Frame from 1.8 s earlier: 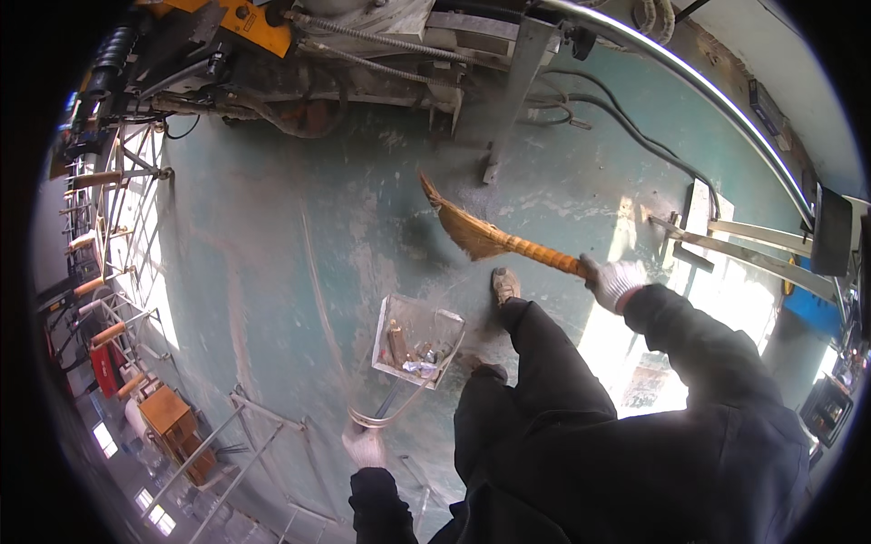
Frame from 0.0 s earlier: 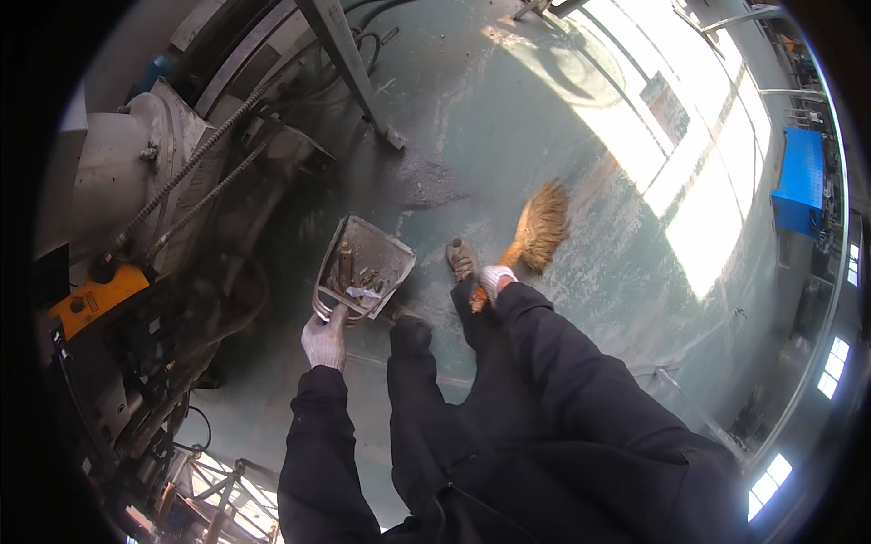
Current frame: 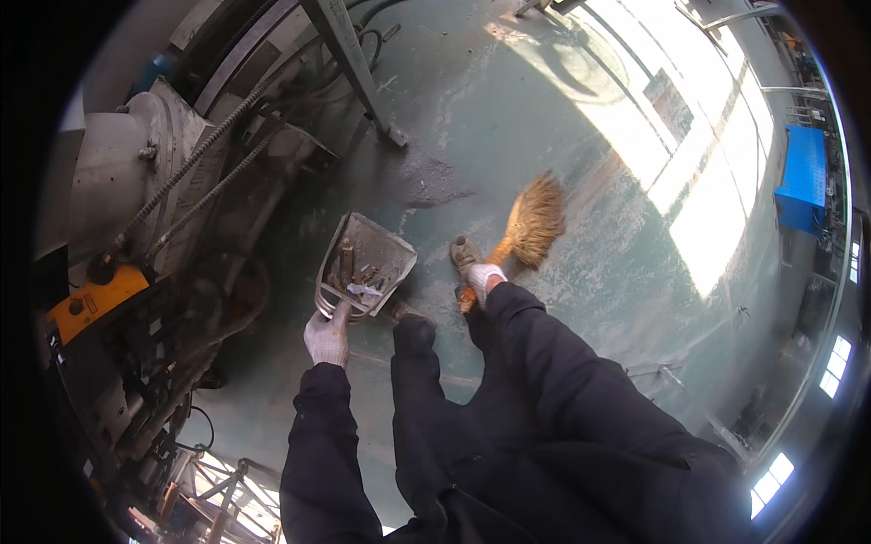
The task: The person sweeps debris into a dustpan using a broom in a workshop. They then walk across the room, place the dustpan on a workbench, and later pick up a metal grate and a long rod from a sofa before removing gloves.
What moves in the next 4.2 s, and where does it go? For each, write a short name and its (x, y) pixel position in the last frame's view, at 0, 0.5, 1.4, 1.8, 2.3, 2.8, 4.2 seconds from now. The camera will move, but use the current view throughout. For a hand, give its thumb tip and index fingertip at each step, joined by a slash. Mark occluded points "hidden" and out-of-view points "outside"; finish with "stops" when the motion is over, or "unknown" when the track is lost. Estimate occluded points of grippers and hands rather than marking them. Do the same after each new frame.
straw broom: (517, 237) (472, 241) (517, 169) (443, 212) (428, 260) (464, 249) (457, 229)
metal dustpan with long handle: (365, 267) (354, 235) (359, 223) (359, 219) (348, 224) (356, 232) (350, 229)
left hand: (344, 303)/(341, 305) (356, 260)/(349, 267) (364, 246)/(357, 257) (374, 240)/(365, 255) (372, 242)/(360, 256) (355, 258)/(350, 264) (357, 257)/(351, 266)
right hand: (473, 289)/(473, 284) (471, 322)/(479, 299) (497, 232)/(523, 200) (439, 289)/(452, 253) (476, 347)/(475, 301) (458, 324)/(477, 286) (474, 317)/(481, 275)

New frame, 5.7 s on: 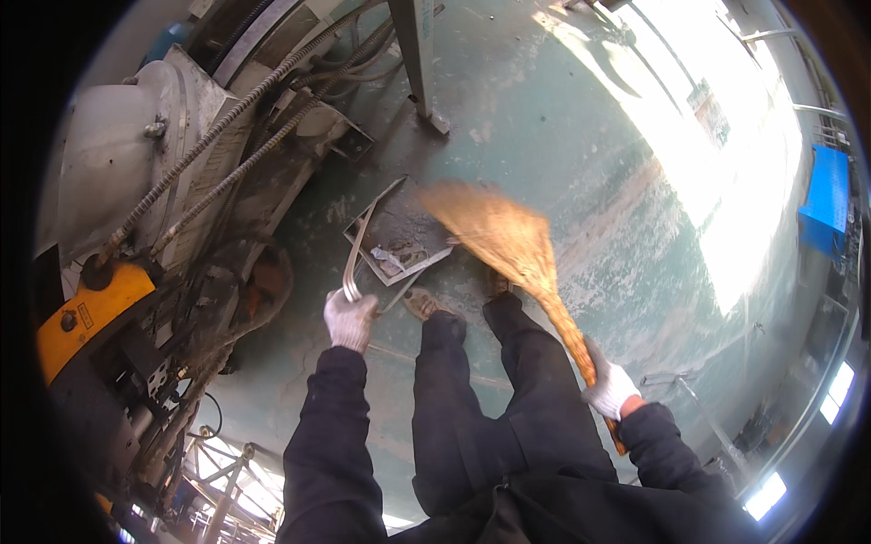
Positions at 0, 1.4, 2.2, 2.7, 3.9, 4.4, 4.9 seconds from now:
straw broom: (533, 277) (476, 200) (453, 209) (444, 212) (491, 251) (490, 250) (422, 245)
metal dustpan with long handle: (396, 235) (372, 315) (373, 311) (368, 312) (373, 306) stops
left hand: (369, 299)/(364, 304) (376, 363)/(375, 365) (366, 358)/(365, 361) (368, 357)/(365, 360) (363, 357)/(361, 363) stops
right hand: (589, 388)/(590, 335) (526, 265)/(527, 228) (501, 245)/(497, 224) (501, 245)/(499, 217) (545, 298)/(548, 269) (545, 297)/(547, 270) (481, 278)/(477, 260)

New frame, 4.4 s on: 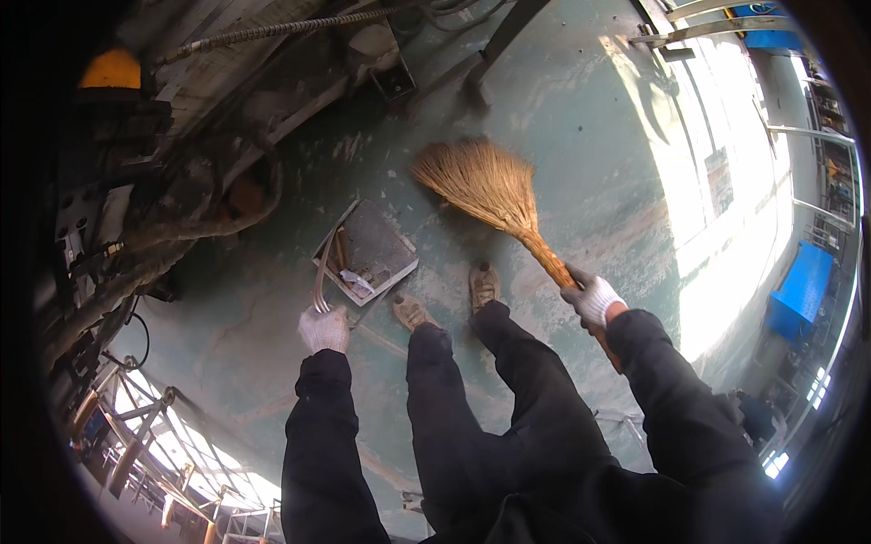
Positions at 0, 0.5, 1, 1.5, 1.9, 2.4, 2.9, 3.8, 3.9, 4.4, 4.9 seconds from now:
straw broom: (517, 226) (448, 197) (591, 210) (528, 220) (526, 287) (430, 263) (534, 266) (500, 250) (485, 230) (460, 283) (418, 282)
metal dustpan with long handle: (365, 254) (367, 255) (374, 257) (373, 226) (363, 207) (389, 181) (395, 180) (390, 180) (390, 180) (385, 184) (372, 182)
left hand: (337, 310)/(330, 315) (333, 308)/(326, 315) (334, 314)/(324, 319) (333, 250)/(318, 257) (327, 229)/(310, 231) (364, 198)/(346, 200) (373, 201)/(357, 205) (363, 184)/(339, 202) (364, 186)/(341, 203) (357, 193)/(338, 201) (351, 197)/(333, 200)
right hand: (565, 288)/(568, 263) (504, 250)/(501, 232) (611, 297)/(619, 272) (517, 289)/(534, 264) (500, 378)/(528, 346) (365, 320)/(367, 324) (471, 332)/(506, 312) (464, 341)/(495, 306) (453, 311)/(479, 282) (461, 392)/(478, 348) (404, 395)/(429, 352)

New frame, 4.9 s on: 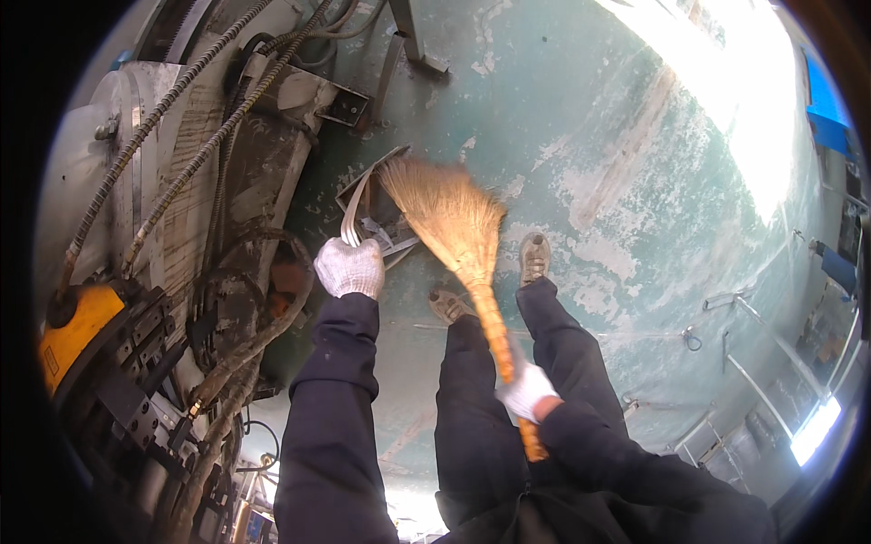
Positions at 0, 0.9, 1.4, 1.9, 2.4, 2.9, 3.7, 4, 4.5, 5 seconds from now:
straw broom: (474, 275) (528, 277) (493, 256) (523, 202) (511, 291) (552, 239) (499, 215) (482, 324) (511, 308) (469, 344)
metal dustpan with long handle: (376, 215) (394, 234) (394, 258) (385, 268) (383, 280) (400, 325) (395, 339) (389, 345) (406, 361) (454, 455)
left hand: (365, 241)/(352, 252) (370, 282)/(357, 290) (376, 297)/(370, 306) (371, 302)/(366, 308) (367, 313)/(363, 318) (390, 362)/(385, 368) (398, 380)/(398, 385) (398, 369)/(397, 375) (418, 418)/(419, 423) (470, 503)/(468, 498)
right hand: (508, 385)/(516, 334) (577, 396)/(585, 337) (536, 327)/(529, 290) (566, 300)/(564, 250) (588, 378)/(577, 328) (581, 326)/(585, 277) (550, 299)/(544, 250) (542, 383)/(528, 343) (619, 410)/(610, 360) (612, 370)/(605, 334)

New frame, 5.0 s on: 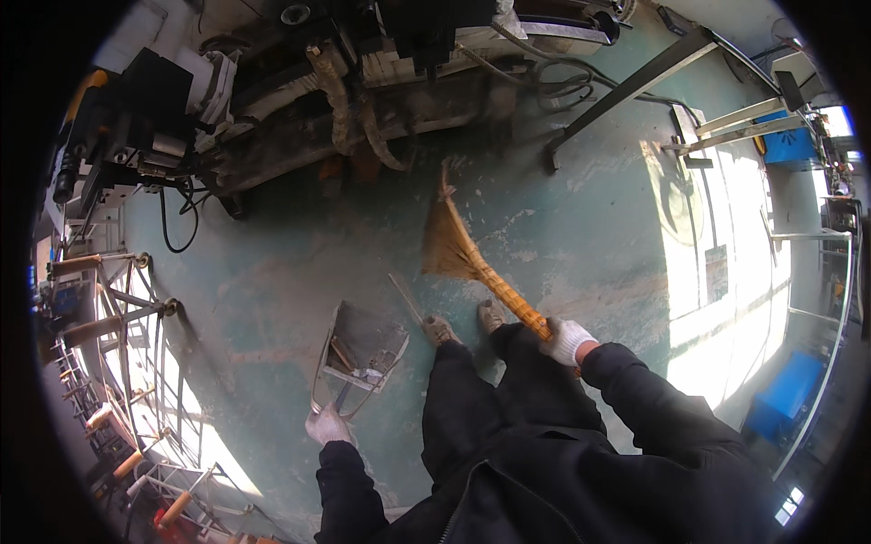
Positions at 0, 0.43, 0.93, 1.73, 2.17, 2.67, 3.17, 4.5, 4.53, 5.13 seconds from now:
straw broom: (476, 264) (452, 248) (579, 196) (595, 160) (581, 200) (618, 159) (603, 181) (701, 216) (703, 207) (683, 120)
metal dustpan with long handle: (362, 351) (387, 388) (493, 308) (532, 321) (552, 304) (568, 263) (561, 277) (587, 273) (590, 271) (634, 248)
left hand: (331, 405)/(329, 403) (369, 454)/(363, 454) (447, 400)/(447, 407) (534, 399)/(529, 401) (555, 403)/(554, 406) (571, 357)/(569, 364) (576, 370)/(568, 372) (575, 332)/(561, 329) (579, 332)/(566, 330) (653, 332)/(653, 337)
right hand: (543, 343)/(549, 324) (516, 261)/(518, 255) (644, 228)/(643, 218) (654, 170)/(653, 164) (637, 185)/(635, 183) (673, 163)/(668, 153) (659, 180)/(659, 180) (738, 284)/(736, 284) (737, 276)/(735, 276) (680, 149)/(680, 152)

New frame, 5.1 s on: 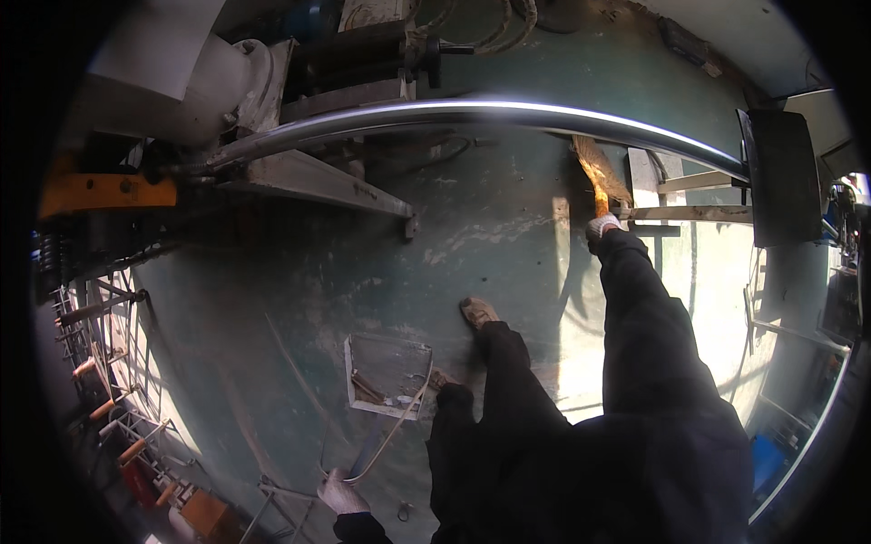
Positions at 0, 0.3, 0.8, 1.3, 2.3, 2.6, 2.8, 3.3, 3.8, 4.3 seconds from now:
straw broom: (599, 185) (501, 226) (485, 211) (484, 237) (429, 238) (467, 235) (499, 235) (426, 291) (401, 285) (352, 414)
metal dustpan with long handle: (388, 378) (412, 379) (398, 385) (378, 405) (388, 410) (387, 416) (383, 419) (380, 419) (380, 443) (363, 484)
left hand: (338, 471)/(338, 474) (373, 470)/(369, 469) (378, 485)/(372, 479) (362, 488)/(353, 482) (378, 504)/(368, 500) (374, 500)/(369, 498) (370, 498)/(365, 494) (370, 505)/(368, 503) (377, 513)/(381, 513) (370, 521)/(373, 519)
right hand: (580, 229)/(582, 233) (499, 291)/(508, 271) (469, 282)/(481, 261) (500, 313)/(505, 287) (447, 308)/(445, 305) (511, 317)/(509, 290) (493, 316)/(493, 307) (454, 355)/(454, 344) (415, 316)/(423, 319) (404, 435)/(407, 432)

